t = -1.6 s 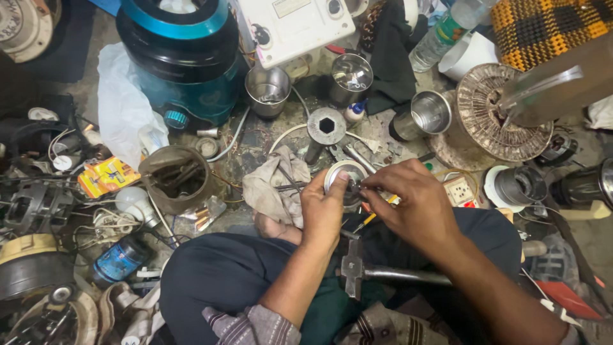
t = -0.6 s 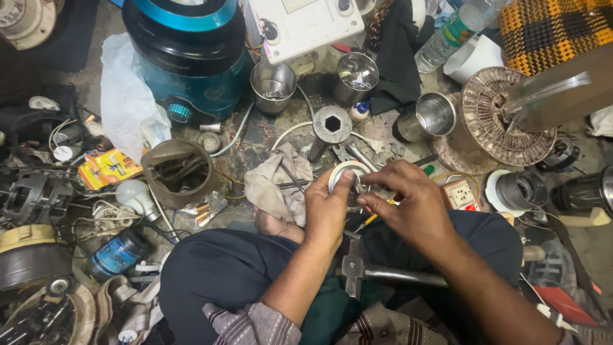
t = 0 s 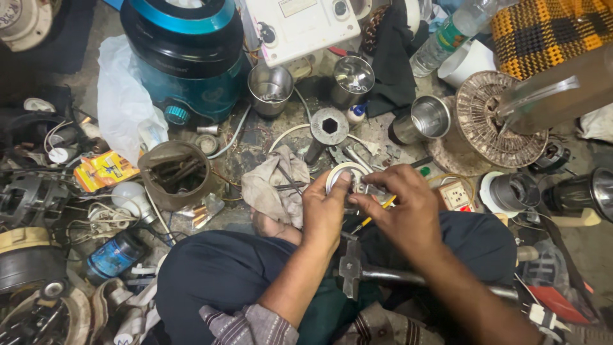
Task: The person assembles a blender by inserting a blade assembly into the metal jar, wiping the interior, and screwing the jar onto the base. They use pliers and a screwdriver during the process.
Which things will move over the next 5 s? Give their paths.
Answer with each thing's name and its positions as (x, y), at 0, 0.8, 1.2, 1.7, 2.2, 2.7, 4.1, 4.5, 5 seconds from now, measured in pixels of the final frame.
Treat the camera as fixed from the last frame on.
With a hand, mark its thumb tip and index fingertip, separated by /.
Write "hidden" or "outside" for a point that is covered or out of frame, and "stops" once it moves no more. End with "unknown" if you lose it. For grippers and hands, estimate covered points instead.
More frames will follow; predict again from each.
round steel blade-assembly base: (346, 182) (344, 182) (340, 179) (335, 178) (349, 78) (322, 90) (325, 108) (330, 108) (335, 114)
curved steel blender blade: hidden hidden hidden (346, 174) (361, 82) (332, 87) (388, 93) (392, 85) hidden
multi-wing steel blender blade: hidden hidden hidden hidden (377, 89) hidden (329, 97) (334, 97) (340, 101)
left hand: (346, 175)/(351, 171) (346, 174)/(352, 172) (342, 174)/(345, 172) (330, 163)/(337, 159) (347, 67)/(352, 65) (314, 70)/(323, 68) (315, 86)/(326, 83) (320, 85)/(331, 83) (326, 88)/(339, 88)
right hand: (353, 200)/(369, 179) (357, 206)/(368, 174) (352, 197)/(362, 179) (399, 160)/(387, 160) (361, 132)/(386, 76) (420, 126)/(416, 112) (400, 110)/(384, 74) (400, 101)/(392, 76) (399, 93)/(383, 75)

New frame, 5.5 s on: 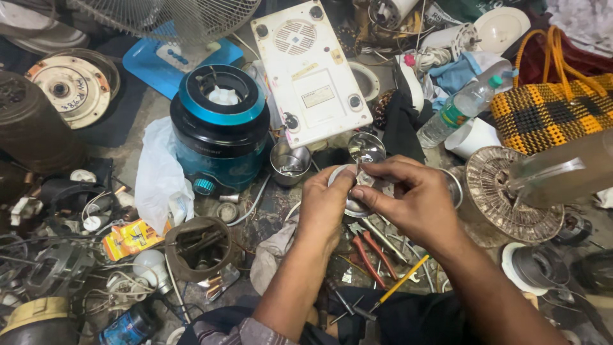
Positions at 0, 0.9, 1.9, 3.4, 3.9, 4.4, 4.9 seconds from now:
round steel blade-assembly base: (351, 190) (357, 192) (359, 186) (353, 181) (317, 165) (324, 167) (341, 172)
multi-wing steel blender blade: (364, 179) (377, 182) (381, 186) (422, 179) (371, 201) (399, 189) hidden
left hand: (350, 170)/(359, 168) (359, 171)/(367, 172) (357, 167)/(366, 166) (348, 160)/(356, 160) (302, 145)/(311, 140) (313, 147)/(321, 144) (338, 155)/(346, 151)
right hand: (357, 194)/(364, 168) (382, 204)/(377, 173) (384, 203)/(385, 180) (422, 185)/(426, 185) (361, 198)/(364, 197) (399, 202)/(392, 187) (366, 187)/(371, 171)

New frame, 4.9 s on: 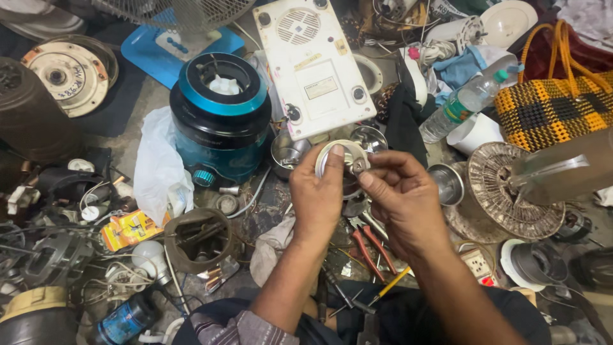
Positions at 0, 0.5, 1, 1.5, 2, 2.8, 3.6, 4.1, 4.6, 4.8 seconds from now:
round steel blade-assembly base: (343, 165) (342, 165) (338, 165) (348, 178) (331, 170) (337, 175) (342, 172) stops
curved steel blender blade: hidden hidden hidden (355, 175) (335, 162) (347, 172) hidden hidden hidden hidden
multi-wing steel blender blade: hidden hidden hidden hidden hidden (416, 159) (348, 170) stops
left hand: (340, 147)/(348, 143) (336, 146)/(345, 143) (334, 147)/(342, 145) (352, 155)/(357, 156) (326, 148)/(331, 146) (336, 150)/(340, 152) (343, 152)/(345, 155) (341, 153)/(347, 155) (345, 153)/(351, 159) (346, 154)/(345, 155)
right hand: (368, 180)/(374, 164) (358, 182)/(362, 164) (353, 182)/(356, 164) (371, 191)/(363, 173) (383, 205)/(376, 176) (434, 163)/(428, 151) (359, 191)/(352, 179) (375, 187)/(382, 163) (358, 189)/(358, 169) (357, 187)/(363, 168)

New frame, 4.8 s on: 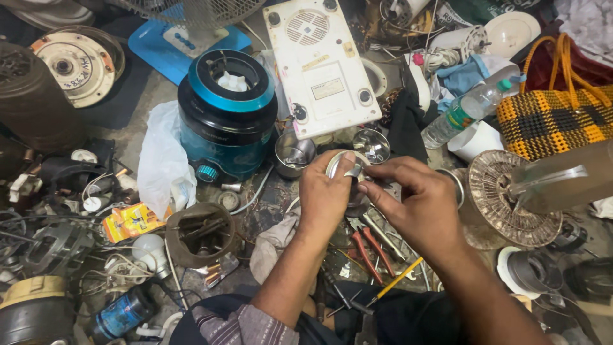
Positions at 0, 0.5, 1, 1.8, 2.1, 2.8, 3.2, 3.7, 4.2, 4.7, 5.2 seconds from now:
round steel blade-assembly base: (349, 173) (347, 176) (349, 176) (344, 172) (344, 172) (343, 170) (342, 169) (342, 170) (342, 161) stops
left hand: (352, 153)/(351, 155) (346, 152)/(350, 154) (346, 153)/(353, 152) (344, 152)/(349, 152) (345, 152)/(348, 153) (344, 152)/(347, 152) (343, 150)/(346, 151) (344, 150)/(344, 150) (342, 149)/(344, 148) (340, 147)/(339, 143) (339, 146)/(339, 141)
right hand: (363, 186)/(370, 168) (470, 156)/(460, 151) (446, 184)/(438, 174) (365, 182)/(363, 167) (364, 181)/(364, 166) (361, 181)/(374, 146) (358, 179)/(376, 160) (363, 179)/(368, 167) stops

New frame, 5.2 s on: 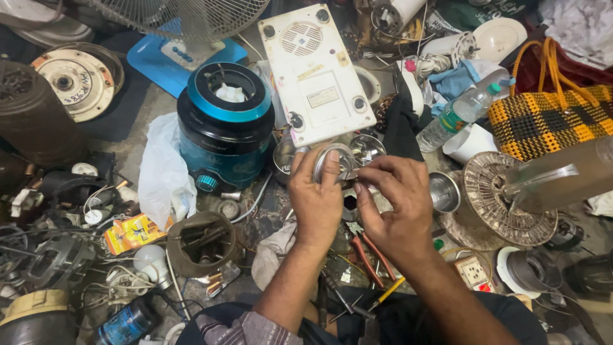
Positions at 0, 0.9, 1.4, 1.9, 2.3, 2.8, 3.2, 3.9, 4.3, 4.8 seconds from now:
round steel blade-assembly base: (335, 165) (336, 165) (325, 162) (316, 160) (312, 151) (317, 151) (320, 149) (321, 145) (327, 149) (336, 152)
multi-wing steel blender blade: (349, 171) (350, 174) (343, 171) (332, 163) (323, 166) (326, 167) (329, 165) (329, 163) (336, 165) (343, 167)
red-handled pliers: (367, 248) (367, 248) (367, 248) (364, 244) (401, 248) (370, 239) (365, 226) (369, 226) (372, 226) (374, 229)
left hand: (334, 153)/(334, 147) (335, 154)/(333, 147) (320, 148)/(322, 142) (310, 147)/(307, 133) (313, 148)/(313, 146) (316, 148)/(313, 147) (321, 146)/(317, 147) (317, 145)/(317, 147) (329, 148)/(324, 144) (335, 151)/(332, 142)
right hand: (357, 186)/(364, 172) (359, 184)/(365, 176) (386, 173)/(396, 154) (370, 274)/(373, 258) (404, 265)/(400, 266) (433, 309)/(373, 266) (418, 301)/(366, 260) (434, 302)/(362, 252) (422, 286)/(374, 261) (423, 290)/(383, 267)

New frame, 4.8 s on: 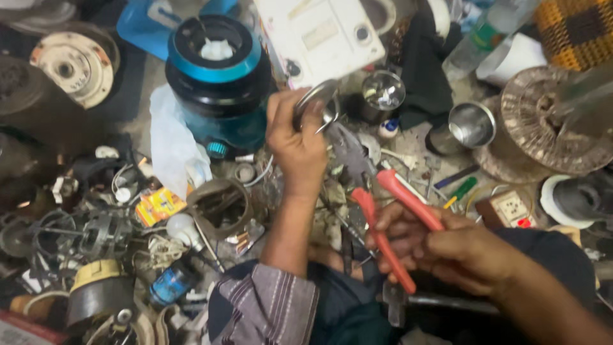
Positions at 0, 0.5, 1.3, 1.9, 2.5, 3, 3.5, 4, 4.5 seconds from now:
round steel blade-assembly base: (317, 104) (440, 98) (399, 170) (345, 162) (343, 148) (346, 154) (338, 139) (326, 177) (314, 173)
multi-wing steel blender blade: (328, 120) (439, 106) (404, 177) (349, 170) (345, 156) (349, 161) (344, 146) (327, 183) hidden
red-handled pliers: (372, 184) (461, 179) (429, 236) (403, 219) (397, 205) (403, 210) (398, 199) (383, 226) (373, 211)
dirty beige rag: (323, 218) (323, 218) (320, 218) (340, 214) (354, 224) (335, 212) (336, 230) (315, 222) (318, 236)
left hand: (316, 103)/(311, 94) (319, 212)/(296, 187) (274, 204)/(271, 188) (296, 166)/(325, 153) (310, 179)/(311, 176) (333, 197)/(320, 156) (326, 232)/(301, 199) (280, 180)/(296, 178) (319, 185)/(308, 186)
right hand: (423, 246)/(383, 223) (505, 252)/(466, 219) (494, 296)/(446, 271) (470, 272)/(428, 260) (458, 255)/(416, 237) (472, 261)/(429, 251) (471, 245)/(426, 227) (443, 268)/(408, 260) (417, 244)/(386, 219)

